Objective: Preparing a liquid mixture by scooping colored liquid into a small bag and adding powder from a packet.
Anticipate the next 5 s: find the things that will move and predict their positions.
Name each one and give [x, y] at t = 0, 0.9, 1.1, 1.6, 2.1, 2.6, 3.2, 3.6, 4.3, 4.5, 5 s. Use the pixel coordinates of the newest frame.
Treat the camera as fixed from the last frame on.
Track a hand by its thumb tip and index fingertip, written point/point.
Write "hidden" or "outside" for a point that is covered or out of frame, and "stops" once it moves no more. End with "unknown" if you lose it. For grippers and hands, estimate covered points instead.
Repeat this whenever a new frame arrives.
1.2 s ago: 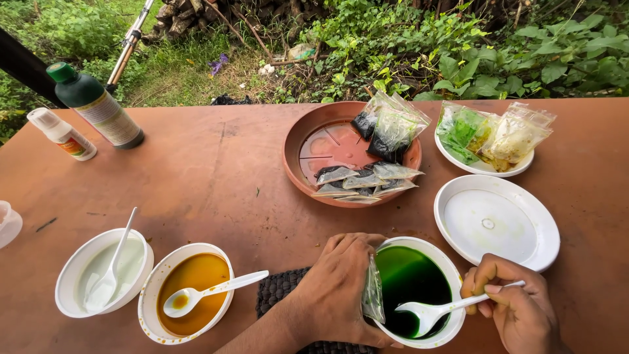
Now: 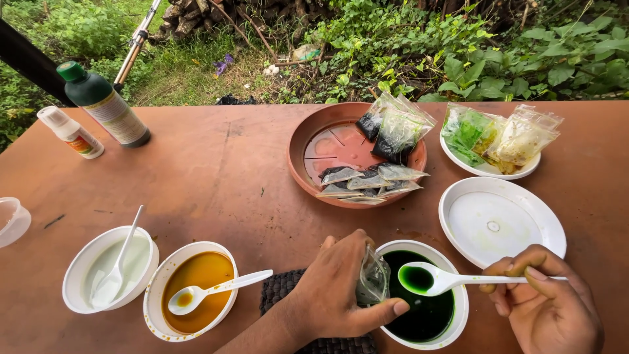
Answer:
green-stained white plastic spoon: [464, 279] [419, 299] [420, 313] [465, 272] [450, 287] [449, 299] [453, 302] [449, 310] [456, 303] [465, 300] [464, 326]
small clear plastic bag: [372, 277] [386, 282] [390, 284] [372, 279] [382, 284] [382, 286] [383, 291] [383, 293] [375, 282] [372, 277] [373, 283]
left hand: [405, 301]/[364, 273] [422, 317]/[376, 273] [418, 317]/[383, 267] [408, 330]/[366, 260] outside/[383, 250] outside/[383, 256] [401, 353]/[387, 258] [397, 351]/[383, 259] [409, 314]/[381, 259] [404, 300]/[371, 271] [404, 305]/[369, 269]
right hand: [533, 275]/[513, 276] [472, 339]/[470, 335] [457, 353]/[450, 352] [533, 267]/[510, 281] [474, 270]/[474, 275] [473, 276]/[461, 271] [473, 280]/[465, 277] [471, 284]/[465, 279] [485, 267]/[481, 262] [500, 261]/[493, 255] [513, 238]/[513, 235]

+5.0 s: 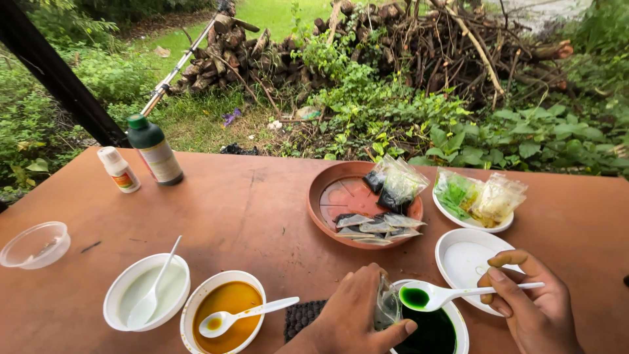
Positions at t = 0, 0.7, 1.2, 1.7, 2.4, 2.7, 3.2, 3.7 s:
green-stained white plastic spoon: [459, 292] [463, 296] [434, 326] stops
small clear plastic bag: [387, 305] [381, 293] [371, 289] [369, 274] [380, 279] [379, 285] [372, 266] [378, 197]
left hand: [414, 320]/[383, 295] [384, 288]/[376, 281] [404, 304]/[355, 255] [366, 273]/[350, 245] [363, 262]/[364, 273] [367, 265]/[363, 276] [373, 270]/[363, 249] [358, 264]/[354, 257]
right hand: [493, 273]/[493, 271] [500, 288]/[498, 279] [495, 329]/[484, 306] [376, 295]/[380, 287] [395, 269]/[399, 281] [385, 271]/[385, 274] [380, 254]/[382, 260] [386, 192]/[384, 194]

